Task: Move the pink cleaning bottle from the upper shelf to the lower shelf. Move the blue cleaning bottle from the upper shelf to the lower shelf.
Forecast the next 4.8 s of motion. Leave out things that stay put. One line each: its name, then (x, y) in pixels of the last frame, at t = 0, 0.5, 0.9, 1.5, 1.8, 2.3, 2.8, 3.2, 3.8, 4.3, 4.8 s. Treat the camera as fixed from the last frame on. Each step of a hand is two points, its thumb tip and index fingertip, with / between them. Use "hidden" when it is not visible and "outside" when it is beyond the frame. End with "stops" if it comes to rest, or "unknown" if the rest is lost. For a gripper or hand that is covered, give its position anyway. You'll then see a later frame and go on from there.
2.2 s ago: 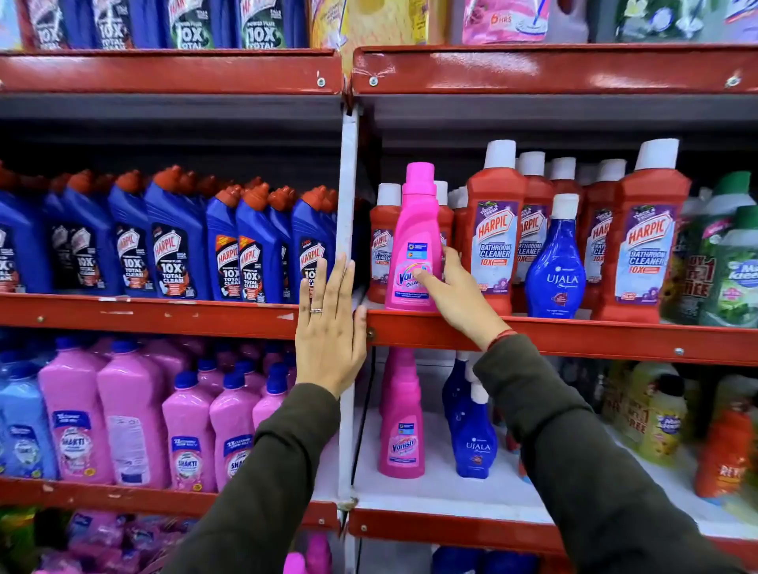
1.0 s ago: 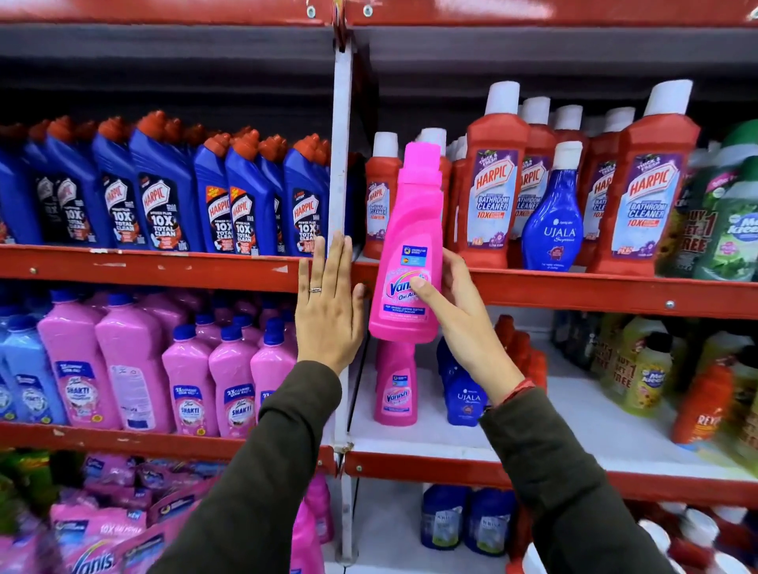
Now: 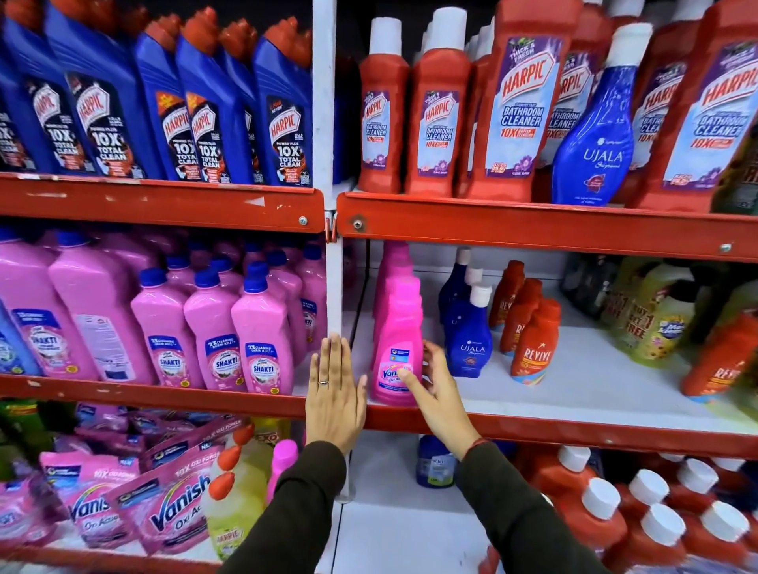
blue Ujala bottle: (598, 130) (598, 130) (598, 130) (598, 130) (599, 134) (630, 113) (614, 173) (523, 327) (487, 363) (492, 363) (516, 353)
left hand: (355, 372)/(331, 335) (358, 373)/(333, 335) (381, 367)/(359, 326) (479, 212)/(458, 153) (479, 205)/(465, 148) (483, 205)/(471, 146) (470, 233)/(464, 174) (444, 337)/(439, 287) (426, 381)/(408, 342) (425, 381)/(407, 342) (496, 387)/(489, 341)
right hand: (400, 372)/(413, 342) (396, 373)/(410, 343) (440, 359)/(459, 325) (597, 202)/(639, 157) (619, 144)/(628, 114) (641, 124)/(654, 92) (623, 186)/(623, 148) (528, 338)/(529, 301) (488, 374)/(494, 345) (490, 375)/(496, 343) (557, 360)/(563, 340)

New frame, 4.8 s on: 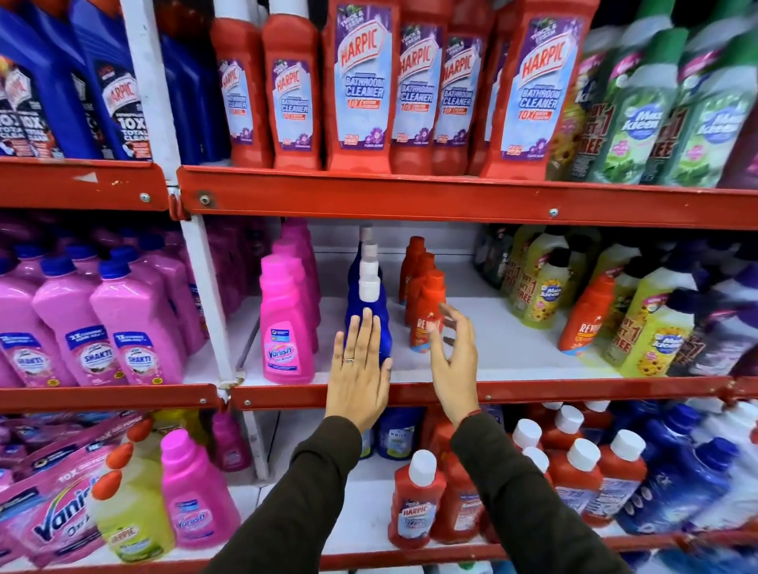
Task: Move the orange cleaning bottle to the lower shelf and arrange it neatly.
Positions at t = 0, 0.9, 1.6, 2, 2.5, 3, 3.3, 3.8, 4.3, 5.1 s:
blue Ujala bottle: (368, 316) (368, 316) (368, 316) (368, 316) (368, 316) (368, 316) (368, 316) (368, 316) (368, 316) (369, 334)
orange Revive bottle: (586, 316) (585, 313) (471, 328) (439, 334) stops
left hand: (382, 357)/(368, 312) (390, 352)/(375, 313) (389, 353)/(374, 313) (389, 354)/(373, 313) (391, 356)/(375, 314) (425, 325)/(429, 335) (421, 324)/(430, 333) (433, 320)/(417, 324) (354, 338)/(346, 317) (344, 328)/(351, 327)
right hand: (432, 326)/(439, 307) (581, 295)/(597, 291) (464, 301)/(485, 293) (427, 309)/(455, 298) (433, 311)/(459, 299) (470, 327)/(444, 326) (470, 331)/(445, 331) (462, 333)/(446, 330) (411, 338)/(403, 328) (392, 343)/(378, 333)

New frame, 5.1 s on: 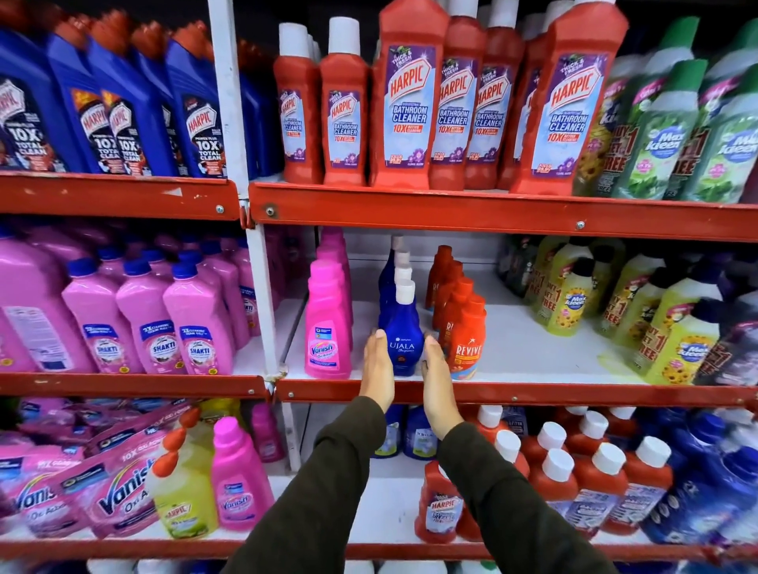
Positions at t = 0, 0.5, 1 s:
left hand: (381, 328)/(385, 328) (296, 333)/(291, 321) (307, 324)/(327, 334)
right hand: (426, 342)/(413, 333) (358, 362)/(359, 341) (331, 371)/(337, 336)

